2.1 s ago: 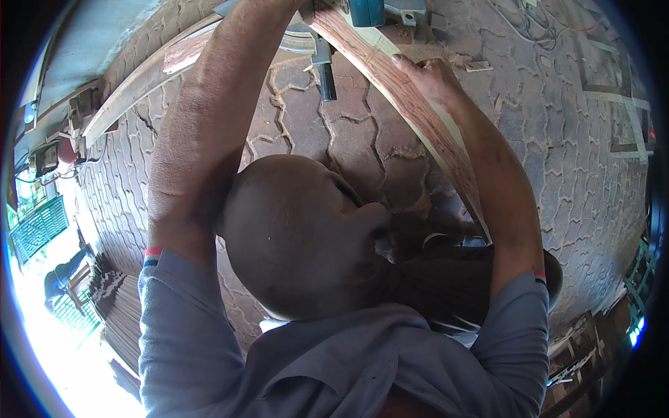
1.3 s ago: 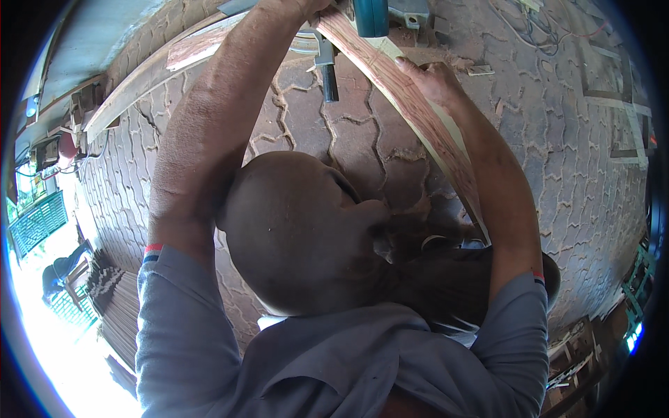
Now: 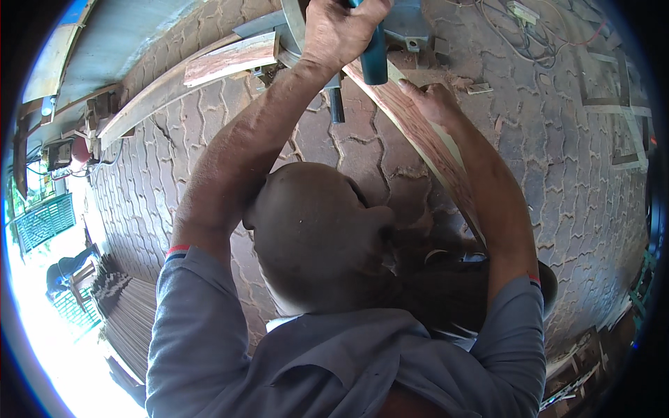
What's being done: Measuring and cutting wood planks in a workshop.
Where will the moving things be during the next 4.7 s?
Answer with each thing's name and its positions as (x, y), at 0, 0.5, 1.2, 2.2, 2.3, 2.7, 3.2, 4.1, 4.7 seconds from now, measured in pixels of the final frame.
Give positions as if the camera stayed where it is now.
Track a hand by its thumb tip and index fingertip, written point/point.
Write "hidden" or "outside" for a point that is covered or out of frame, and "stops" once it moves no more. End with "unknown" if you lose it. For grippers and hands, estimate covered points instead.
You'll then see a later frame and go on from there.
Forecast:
pale wooden plank with angled end: (420, 127) (432, 109) hidden hidden hidden hidden hidden hidden hidden
teal miter saw: (368, 42) outside hidden hidden hidden hidden hidden hidden hidden
right hand: (399, 83)/(421, 107) (435, 92)/(445, 104) unknown

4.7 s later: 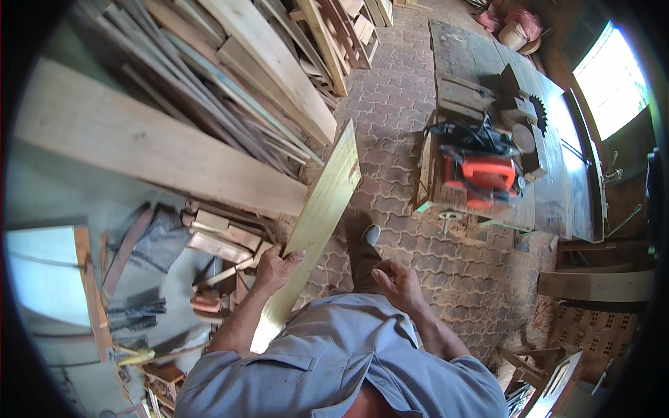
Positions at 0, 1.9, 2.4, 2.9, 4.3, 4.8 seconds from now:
pale wooden plank with angled end: (311, 232) outside outside outside outside outside
left hand: (302, 254)/(297, 253) outside outside outside outside outside
right hand: (377, 275)/(378, 272) (443, 31)/(447, 34) (446, 43)/(448, 48) (471, 42)/(470, 43) (493, 3)/(493, 5) (483, 5)/(483, 5)

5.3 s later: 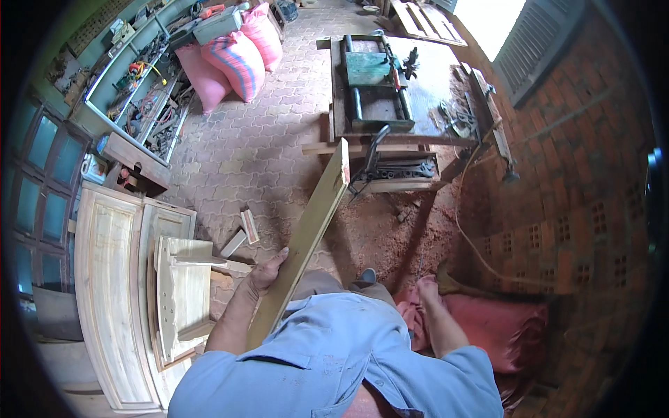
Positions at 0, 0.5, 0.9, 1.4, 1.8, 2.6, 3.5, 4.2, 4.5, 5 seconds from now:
pale wooden plank with angled end: (303, 238) (312, 136) (320, 111) (337, 116) (358, 116) (359, 118) (366, 115) stops
green sliding carriage with red-handled toggle clamp: (370, 69) (370, 69) (364, 63) (369, 89) (373, 73) (376, 76) (372, 82) (371, 90) stops
left hand: (282, 251)/(299, 257) (297, 138)/(296, 158) (310, 105)/(306, 120) (325, 112)/(318, 128) (347, 109)/(338, 126) (345, 113)/(331, 129) (355, 112)/(334, 127) (357, 110)/(333, 126) (356, 112)/(328, 127) (357, 109)/(335, 124)
right hand: (412, 279)/(415, 282) (403, 98)/(404, 101) (379, 80)/(383, 83) (391, 120)/(394, 117) (394, 105)/(396, 111) (394, 104)/(394, 110) (392, 111)/(393, 113) (386, 113)/(395, 122) (383, 123)/(392, 122) (385, 117)/(392, 118)

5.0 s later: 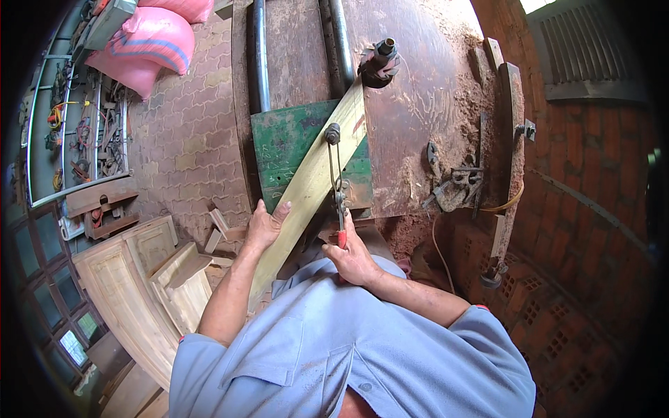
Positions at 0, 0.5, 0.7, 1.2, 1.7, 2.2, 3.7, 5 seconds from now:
left hand: (289, 205)/(270, 201) (290, 204)/(270, 199) (290, 204)/(271, 200) (291, 206)/(270, 202) (296, 204)/(265, 197) (286, 210)/(270, 223) (285, 217)/(271, 234) (282, 211)/(275, 232)
right hand: (325, 247)/(348, 208) (327, 248)/(348, 208) (327, 248)/(349, 208) (332, 250)/(350, 205) (332, 253)/(351, 209) (329, 251)/(347, 212) (361, 120)/(367, 126) (323, 243)/(346, 201)

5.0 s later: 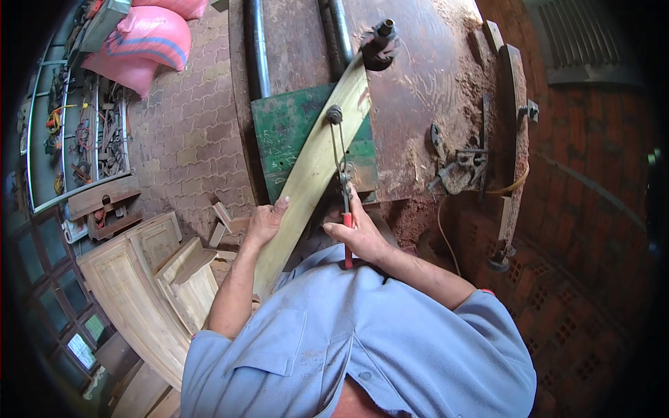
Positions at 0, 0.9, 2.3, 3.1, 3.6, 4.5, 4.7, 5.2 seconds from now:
pale wooden plank with angled end: (313, 172) (301, 192) (311, 173) (310, 169) (311, 171) (304, 171) (309, 171) (311, 171)
green sliding carriage with red-handled toggle clamp: (315, 138) (314, 158) (314, 141) stops
left hand: (285, 198)/(278, 221) (290, 183)/(286, 195) (287, 198)/(273, 221) (284, 199)/(272, 220) (285, 199)/(274, 222) (280, 199)/(271, 210) (291, 192)/(270, 194) (294, 195)/(277, 195)
right hand: (328, 228)/(350, 185) (344, 199)/(349, 198) (376, 126)/(373, 137) (351, 194)/(349, 199) (353, 195)/(350, 197) (367, 173)/(365, 172) (369, 132)/(378, 122) (357, 103)/(361, 101)

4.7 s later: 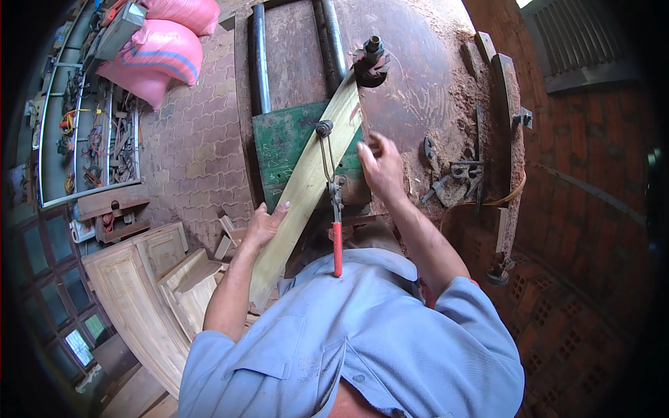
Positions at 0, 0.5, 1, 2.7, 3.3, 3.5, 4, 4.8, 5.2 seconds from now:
pale wooden plank with angled end: (306, 184) (305, 184) (306, 184) (306, 185) (306, 182) (305, 181) (303, 189) (295, 202) (295, 202)
left hand: (287, 204)/(269, 207) (290, 206)/(276, 207) (288, 206)/(277, 207) (292, 207)/(279, 206) (289, 201)/(273, 203) (286, 202)/(269, 207) (284, 223)/(261, 213) (318, 301)/(305, 292) (330, 294)/(315, 287)
right hand: (360, 145)/(370, 136) (349, 118)/(354, 115) (349, 117)/(352, 117) (349, 117)/(359, 119) (370, 152)/(372, 151) (388, 193)/(388, 195) (398, 179)/(398, 189) stops

